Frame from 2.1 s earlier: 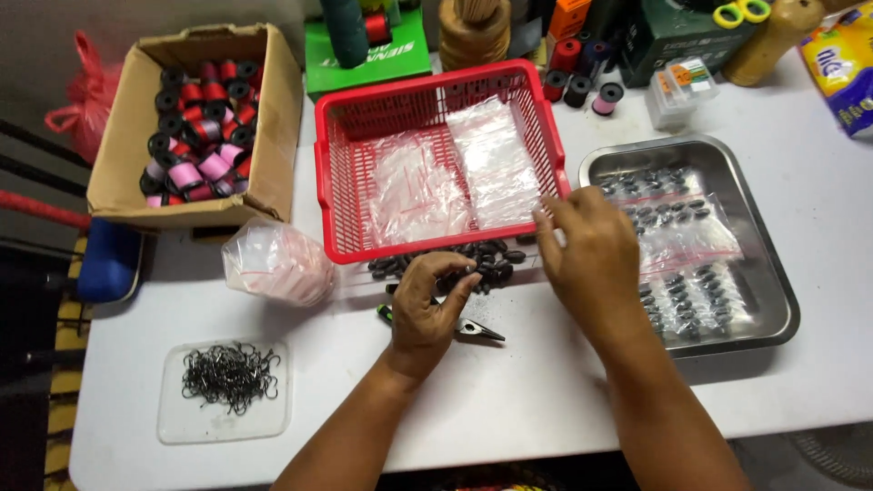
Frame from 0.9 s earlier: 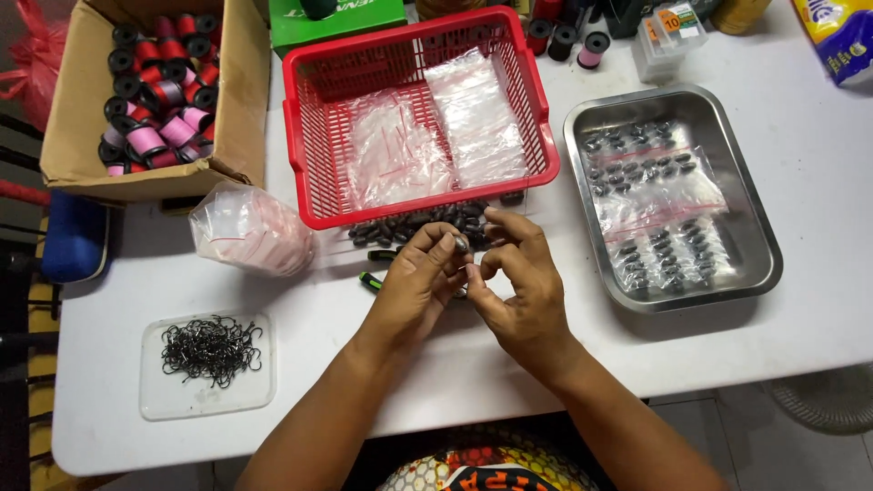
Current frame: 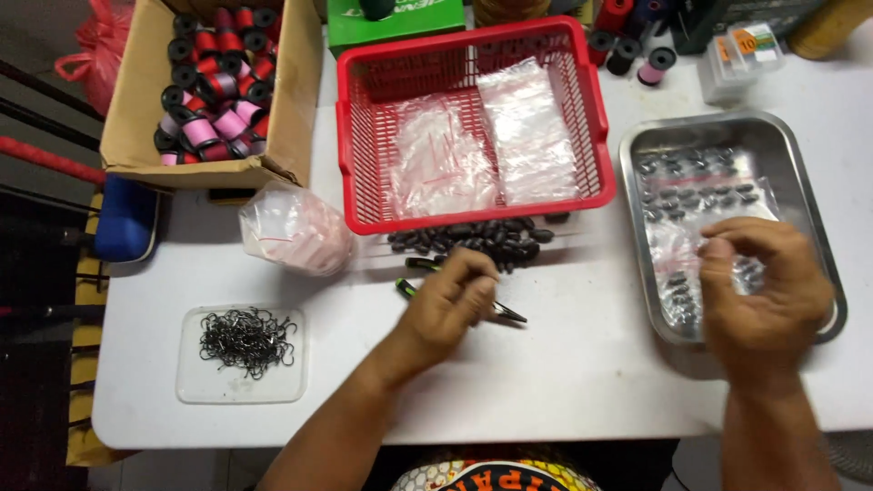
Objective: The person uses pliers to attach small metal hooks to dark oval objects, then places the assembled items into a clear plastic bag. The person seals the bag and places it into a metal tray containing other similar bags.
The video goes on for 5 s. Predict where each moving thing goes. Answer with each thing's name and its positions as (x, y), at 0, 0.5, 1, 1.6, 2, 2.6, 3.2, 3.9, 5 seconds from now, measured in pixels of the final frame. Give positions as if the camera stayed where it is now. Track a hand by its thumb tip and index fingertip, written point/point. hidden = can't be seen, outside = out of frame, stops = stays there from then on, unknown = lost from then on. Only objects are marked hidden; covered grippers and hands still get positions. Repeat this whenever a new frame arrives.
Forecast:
small clear zip bag with red stripe: hidden hidden (414, 89) (536, 206) (519, 226) (498, 226) (534, 226) (523, 231) (540, 217)
left hand: (488, 283)/(492, 283) (505, 290)/(511, 284) (394, 244)/(411, 236) (505, 226)/(510, 219) (501, 242)/(503, 232) (446, 227)/(443, 214) (495, 261)/(496, 239) (499, 252)/(504, 239) (457, 229)/(467, 214)
right hand: (721, 239)/(722, 238) (437, 166)/(426, 147) (441, 95)/(432, 74) (538, 212)/(541, 182) (539, 223)/(537, 210) (535, 225)/(534, 211) (567, 200)/(560, 226) (549, 239)/(546, 229) (561, 235)/(528, 218)

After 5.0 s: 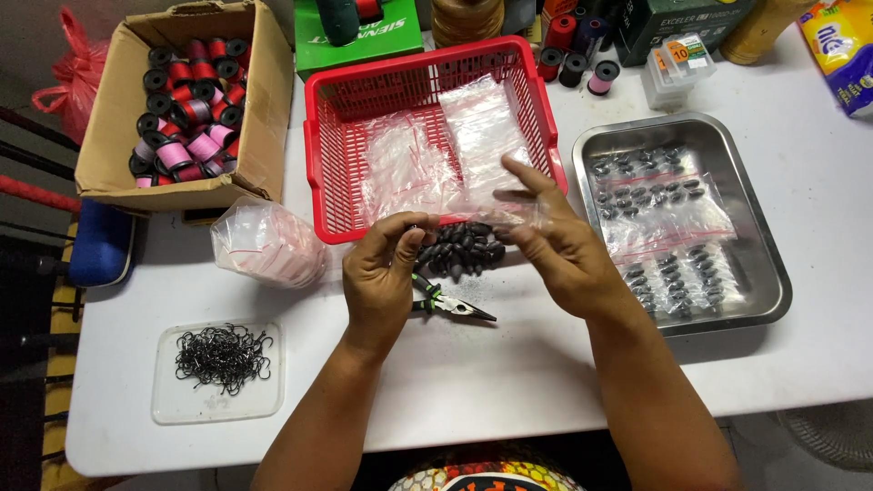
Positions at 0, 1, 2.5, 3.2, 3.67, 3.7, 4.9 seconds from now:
small clear zip bag with red stripe: (491, 214) (526, 190) (607, 129) (516, 180) (516, 197) (513, 199) hidden
left hand: (416, 230)/(426, 216) (413, 228)/(422, 216) (514, 281)/(531, 265) (480, 338)/(457, 179) (466, 337)/(438, 169) (444, 327)/(416, 157) (491, 269)/(510, 248)
right hand: (509, 228)/(481, 216) (519, 219)/(491, 191) (589, 223)/(582, 104) (591, 256)/(566, 123) (556, 321)/(511, 167) (544, 334)/(500, 175) (510, 360)/(474, 331)

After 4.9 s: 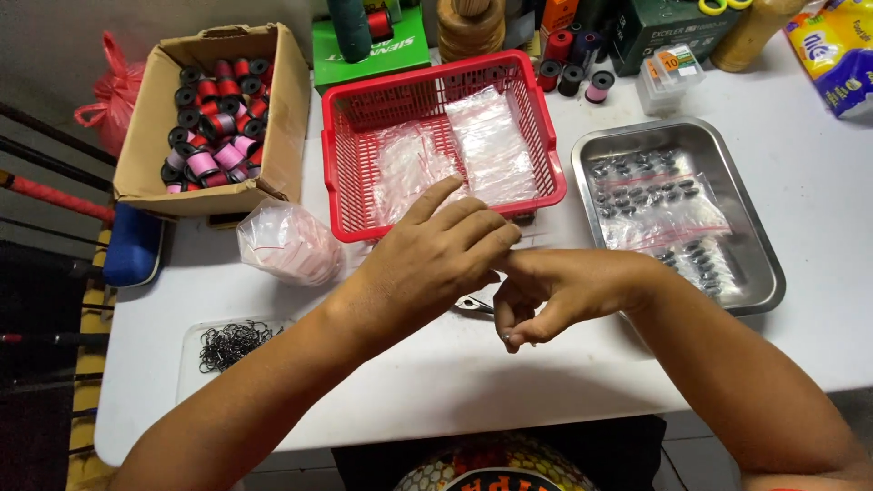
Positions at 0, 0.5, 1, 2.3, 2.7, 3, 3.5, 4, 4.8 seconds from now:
dark oval fishing sinker: (507, 338) (507, 333) (581, 200) (509, 159) (472, 202) (484, 261) hidden hidden hidden
small clear zip bag with red stripe: hidden (494, 255) (443, 202) (474, 230) (471, 234) (473, 239) (469, 225) (485, 199) (470, 178)
left hand: (493, 255)/(510, 234) (491, 264)/(502, 234) (438, 170)/(480, 165) (439, 193)/(507, 210) (442, 194)/(499, 239) (439, 192)/(505, 209) (417, 191)/(500, 231) (507, 228)/(512, 218) (462, 202)/(463, 201)
right hand: (512, 340)/(478, 316) (512, 335)/(468, 288) (601, 179)/(594, 159) (514, 170)/(511, 159) (481, 204)/(473, 199) (476, 225)/(464, 211) (481, 213)/(481, 206) (507, 185)/(504, 187) (489, 171)/(483, 125)

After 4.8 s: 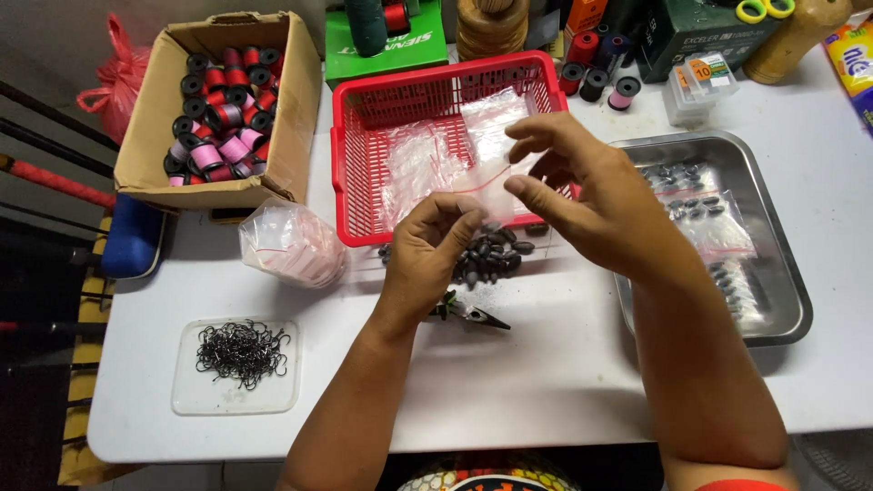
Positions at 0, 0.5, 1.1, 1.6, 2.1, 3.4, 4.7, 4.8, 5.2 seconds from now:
small clear zip bag with red stripe: (488, 191) (480, 208) (486, 204) (485, 211) (482, 227) (486, 200) (493, 199) stops
left hand: (478, 215)/(478, 213) (469, 210)/(470, 203) (470, 204)/(473, 205) (469, 205)/(469, 209) (460, 208)/(469, 204) (471, 202)/(475, 212) (477, 203)/(485, 212) stops
right hand: (510, 186)/(505, 136) (499, 211)/(495, 206) (505, 213)/(499, 208) (504, 212)/(498, 208) (503, 214)/(501, 206) (502, 213)/(493, 214) (509, 206)/(499, 207) (507, 207)/(499, 206) (511, 201)/(504, 203)

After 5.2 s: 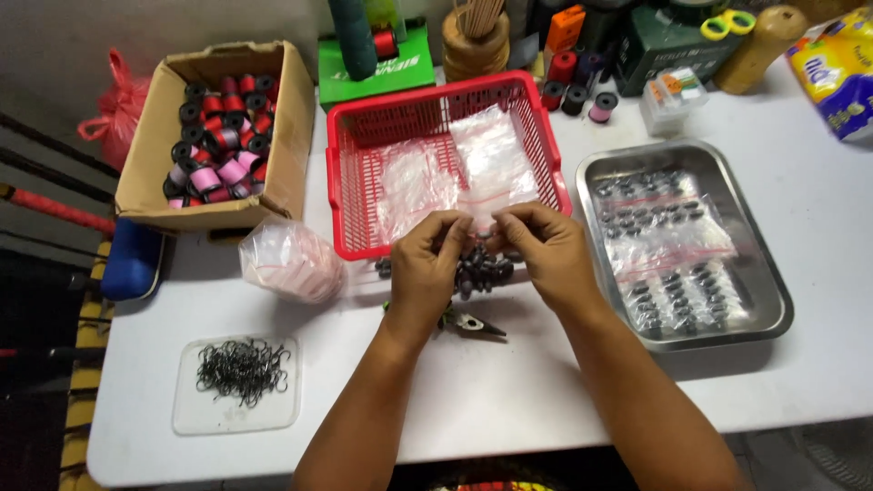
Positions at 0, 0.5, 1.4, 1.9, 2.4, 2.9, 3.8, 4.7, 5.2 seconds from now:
left hand: (467, 215)/(477, 229) (465, 219)/(472, 226) (463, 218)/(473, 222) (463, 218)/(470, 220) (465, 217)/(475, 223) (482, 236)/(479, 219) (468, 222)/(475, 226) (474, 233)/(478, 229) (464, 219)/(472, 224)
right hand: (500, 217)/(493, 219) (489, 229)/(486, 221) (498, 227)/(491, 228) (499, 222)/(490, 225) (498, 218)/(491, 216) (491, 232)/(490, 216) (498, 224)/(492, 223) (491, 235)/(486, 226) (497, 224)/(489, 223)

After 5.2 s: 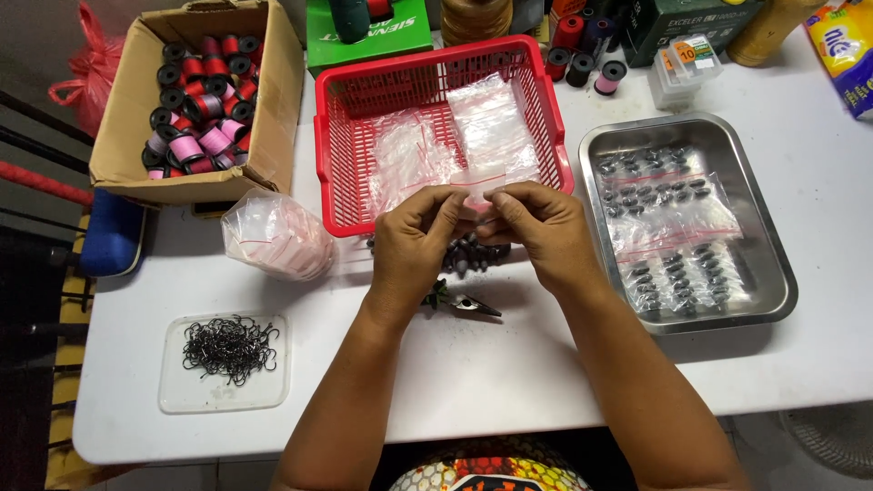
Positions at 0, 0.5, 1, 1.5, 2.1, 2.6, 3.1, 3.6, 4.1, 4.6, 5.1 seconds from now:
small clear zip bag with red stripe: (479, 192) (483, 200) (478, 204) (480, 201) (478, 206) (478, 205) (481, 210) stops
left hand: (462, 189)/(469, 194) (474, 208)/(474, 194) (465, 194)/(475, 196) (467, 194)/(477, 196) (469, 196)/(479, 196) (468, 196)/(475, 195) (474, 207)/(479, 200) (478, 212)/(483, 207) (481, 211)/(486, 206) stops
right hand: (497, 195)/(488, 194) (491, 204)/(488, 191) (498, 198)/(486, 194) (496, 194)/(487, 191) (497, 199)/(486, 195) (499, 199)/(485, 193) (491, 208)/(484, 199) (487, 211)/(484, 203) (492, 211)/(487, 207) stops

